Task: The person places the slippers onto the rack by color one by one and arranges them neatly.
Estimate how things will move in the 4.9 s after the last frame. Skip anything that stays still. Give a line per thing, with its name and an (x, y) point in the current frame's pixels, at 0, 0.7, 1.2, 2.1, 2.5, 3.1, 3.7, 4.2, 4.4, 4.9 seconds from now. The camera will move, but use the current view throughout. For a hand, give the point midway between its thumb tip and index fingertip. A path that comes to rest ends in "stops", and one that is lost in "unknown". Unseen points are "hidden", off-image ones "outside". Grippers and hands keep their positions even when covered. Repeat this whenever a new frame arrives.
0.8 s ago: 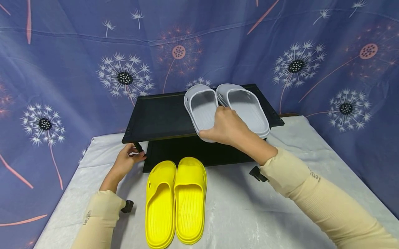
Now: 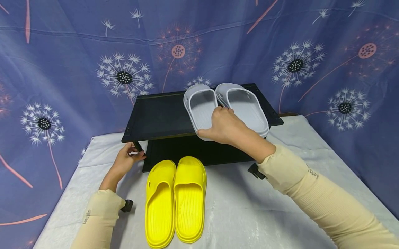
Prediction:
left hand: (144, 153) (144, 153) (144, 152) (143, 152) (142, 152) (141, 153) (142, 156) (147, 156) (149, 157) (152, 160)
right hand: (211, 125) (213, 119) (219, 111) (243, 142) (250, 149) (257, 153) (268, 152) (272, 148) (274, 146) (276, 141)

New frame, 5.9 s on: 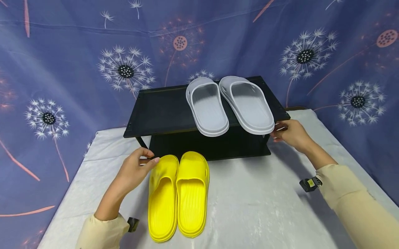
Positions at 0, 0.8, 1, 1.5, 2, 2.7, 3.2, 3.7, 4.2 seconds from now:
left hand: (158, 159) (164, 163) (167, 165) (173, 171) (178, 177) (188, 191) (192, 202) (197, 206) (199, 209)

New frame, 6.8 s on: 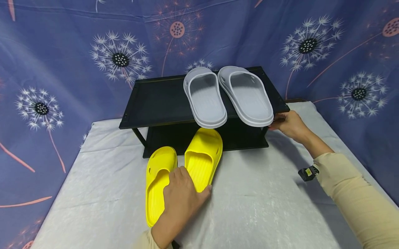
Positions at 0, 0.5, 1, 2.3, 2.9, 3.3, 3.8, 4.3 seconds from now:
yellow slipper (right foot): (201, 163) (206, 159) (213, 154) (221, 145) (222, 139) (223, 136) (225, 133) (227, 132)
left hand: (200, 183) (205, 177) (211, 171) (221, 155) (222, 148) (223, 144) (225, 140) (226, 140)

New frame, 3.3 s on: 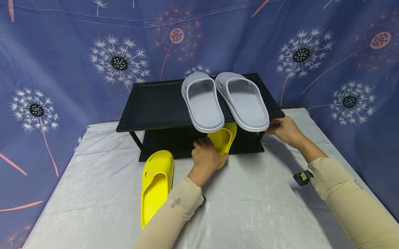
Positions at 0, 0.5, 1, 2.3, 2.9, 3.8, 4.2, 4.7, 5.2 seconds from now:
left hand: (220, 148) (222, 144) (223, 143) (224, 138) (216, 140) (199, 153) (192, 159) (173, 163) (160, 184)

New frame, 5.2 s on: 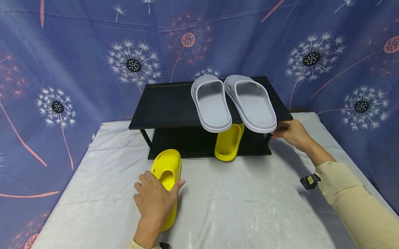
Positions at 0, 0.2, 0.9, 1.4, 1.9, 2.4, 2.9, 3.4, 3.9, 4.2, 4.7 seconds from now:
yellow slipper (left foot): (165, 189) (165, 189) (165, 189) (164, 188) (165, 187) (166, 184) (170, 179) (176, 169) (181, 162) (183, 157) (185, 152)
left hand: (168, 181) (168, 190) (167, 207) (167, 207) (165, 206) (163, 201) (166, 195) (172, 184) (176, 176) (178, 172) (180, 165)

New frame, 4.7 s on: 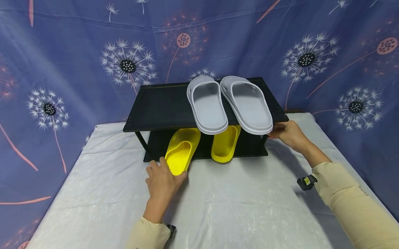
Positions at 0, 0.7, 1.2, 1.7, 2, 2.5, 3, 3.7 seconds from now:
yellow slipper (left foot): (181, 154) (184, 147) (187, 142) (190, 138) (190, 137) stops
left hand: (176, 167) (180, 161) (185, 154) (187, 146) (189, 144) stops

